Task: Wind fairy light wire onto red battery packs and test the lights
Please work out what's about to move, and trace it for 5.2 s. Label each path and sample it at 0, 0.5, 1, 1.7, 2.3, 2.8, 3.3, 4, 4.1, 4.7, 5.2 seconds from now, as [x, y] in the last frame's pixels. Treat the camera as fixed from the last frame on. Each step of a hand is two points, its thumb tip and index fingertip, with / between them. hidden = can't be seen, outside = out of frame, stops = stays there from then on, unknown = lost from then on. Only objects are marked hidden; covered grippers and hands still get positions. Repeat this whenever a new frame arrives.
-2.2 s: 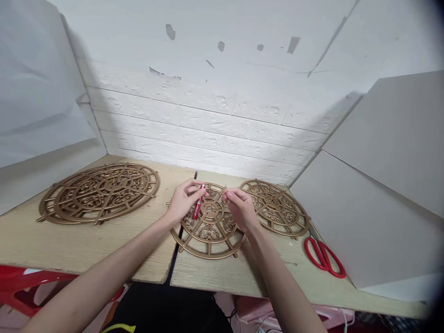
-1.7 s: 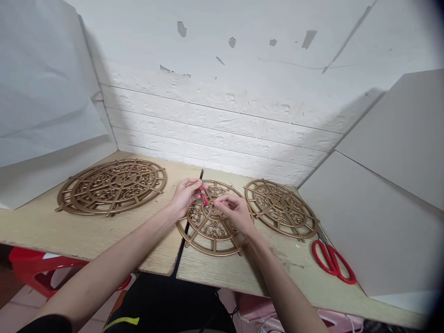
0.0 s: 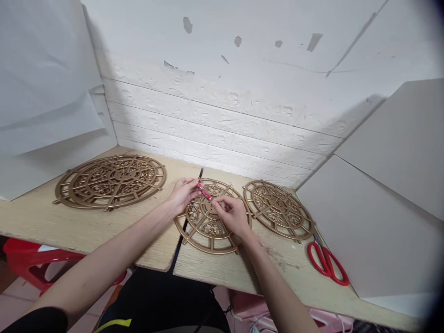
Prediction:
red battery: [205, 192] [206, 193] [206, 192] [207, 195] [208, 196] [208, 196] [208, 195] [207, 195] [207, 195] [210, 200] [212, 205]
thin fairy light wire: [211, 200] [212, 202] [214, 199] [219, 201] [222, 204] [219, 200] [220, 199] [231, 189] [236, 188] [239, 188] [232, 189]
left hand: [199, 181]/[195, 181] [202, 180]/[196, 181] [203, 178]/[197, 177] [206, 193]/[214, 197] [208, 205]/[217, 205] [209, 203]/[216, 201] [209, 203]/[214, 202] [209, 203]/[217, 200] [208, 203]/[217, 200] [208, 190]/[221, 188] [220, 199]/[221, 182]
right hand: [214, 202]/[212, 205] [213, 202]/[212, 204] [217, 199]/[215, 200] [223, 204]/[220, 204] [223, 206]/[223, 207] [224, 205]/[223, 211] [231, 197]/[218, 200] [239, 194]/[235, 187] [241, 191]/[239, 187] [239, 191]/[237, 190] [232, 190]/[229, 194]

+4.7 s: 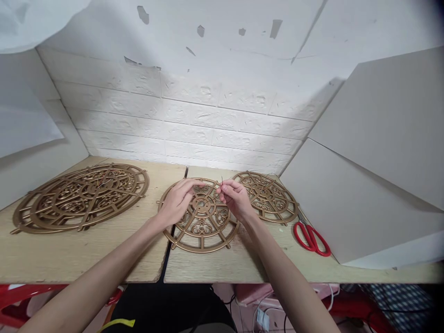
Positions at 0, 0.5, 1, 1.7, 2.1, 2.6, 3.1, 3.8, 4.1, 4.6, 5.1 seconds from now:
red battery: [195, 200] [198, 205] [199, 209] [199, 210] [195, 208] [191, 196] [192, 196] [193, 197] stops
thin fairy light wire: [221, 183] [215, 186] [210, 193] [212, 191] [213, 188] [198, 206] [199, 204] [200, 206] [200, 207] stops
left hand: [192, 190]/[205, 186] [205, 198]/[204, 180] [206, 199]/[206, 184] [206, 201]/[206, 195] [202, 192]/[198, 189] [186, 181]/[180, 181] [186, 183]/[180, 184] [188, 182]/[180, 184] stops
right hand: [221, 187]/[221, 185] [215, 187]/[213, 191] [211, 191]/[210, 195] [215, 191]/[215, 192] [222, 186]/[222, 185] [199, 208]/[199, 212] [201, 206]/[200, 210] [202, 207]/[201, 211] [202, 208]/[201, 212] [204, 211]/[203, 214] [204, 212]/[204, 215]

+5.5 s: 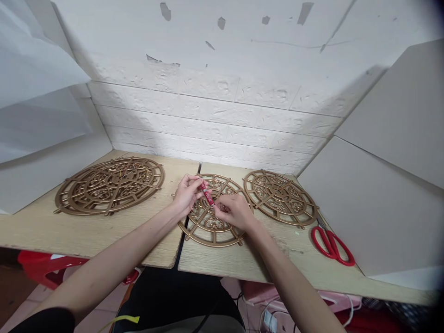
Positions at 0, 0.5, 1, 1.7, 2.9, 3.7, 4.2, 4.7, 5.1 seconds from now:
red battery: [207, 195] [194, 193] [205, 186] [202, 187] [211, 185] [208, 183] [202, 182] [191, 195] [189, 195]
thin fairy light wire: [214, 205] [229, 182] [243, 180] [215, 196] [218, 196] [220, 195] [215, 178] [207, 175] [200, 174]
left hand: [204, 179]/[197, 180] [203, 175]/[197, 169] [207, 195]/[214, 200] [210, 198]/[211, 199] [216, 199]/[213, 199] [215, 197]/[215, 197] [216, 186]/[214, 187] [211, 176]/[207, 178] [203, 175]/[199, 176]
right hand: [217, 207]/[217, 210] [234, 183]/[231, 186] [247, 178]/[249, 170] [221, 200]/[215, 200] [221, 201]/[221, 202] [227, 200]/[226, 201] [227, 197]/[227, 199] [228, 193]/[228, 197] [229, 188]/[227, 189]

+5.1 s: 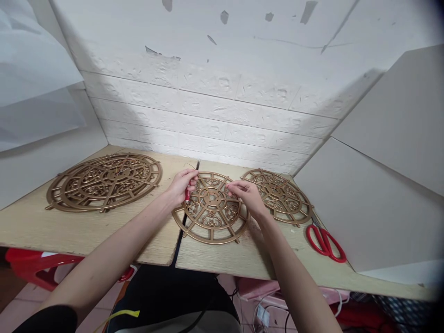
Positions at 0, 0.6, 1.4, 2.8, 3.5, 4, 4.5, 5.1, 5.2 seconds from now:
red battery: [187, 192] [188, 193] [193, 192] hidden hidden hidden [187, 177] [190, 179] [190, 180]
thin fairy light wire: [198, 172] [203, 175] [208, 175] [206, 190] [208, 187] [209, 185] stops
left hand: [201, 173]/[198, 174] [201, 172]/[198, 174] [210, 175]/[208, 175] [202, 192]/[203, 192] [204, 187]/[206, 188] [205, 183]/[208, 184] [202, 176]/[204, 175] [209, 188]/[210, 187] [208, 186]/[208, 186]
right hand: [228, 186]/[225, 188] [234, 183]/[231, 178] [233, 181]/[229, 180] [237, 179]/[238, 176] [207, 191]/[206, 192] [209, 191]/[207, 192] [212, 190]/[210, 193] [210, 189]/[208, 192] [213, 187]/[211, 188]

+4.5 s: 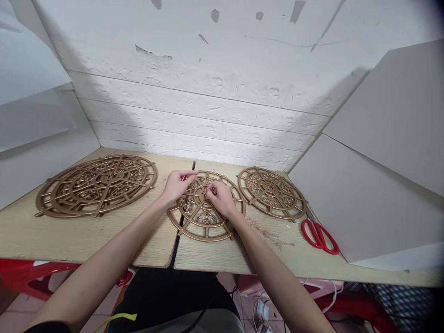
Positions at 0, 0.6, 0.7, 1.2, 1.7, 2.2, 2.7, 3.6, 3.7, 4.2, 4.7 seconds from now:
left hand: [198, 176]/[200, 175] [205, 188]/[207, 187] [205, 186]/[205, 185] [207, 183]/[206, 181] [206, 183]/[207, 181] [204, 178]/[206, 176] [204, 184]/[210, 180] [204, 185]/[204, 186] [204, 185]/[204, 186] [203, 183]/[203, 183] [204, 187]/[206, 187]
right hand: [209, 190]/[206, 192] [207, 189]/[205, 192] [210, 186]/[207, 188] [222, 179]/[219, 175] [204, 186]/[205, 187] [204, 186]/[205, 186] [203, 187]/[204, 188] [202, 188]/[203, 188] [203, 188]/[203, 187] [204, 189]/[202, 189] [207, 185]/[206, 184]

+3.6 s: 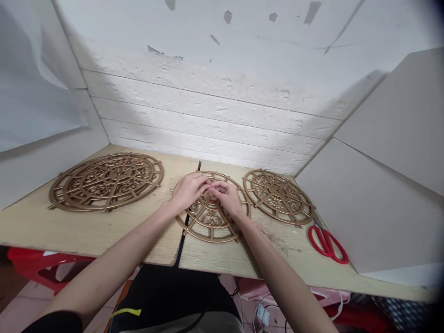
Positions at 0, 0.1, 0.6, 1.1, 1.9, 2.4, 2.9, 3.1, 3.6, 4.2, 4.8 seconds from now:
right hand: [208, 188]/[209, 188] [209, 188]/[209, 188] [210, 189]/[208, 189] [213, 185]/[212, 184] [217, 183]/[215, 187] [217, 186]/[214, 187] [217, 185]/[216, 186] [217, 185]/[217, 187] [211, 194]/[211, 187] stops

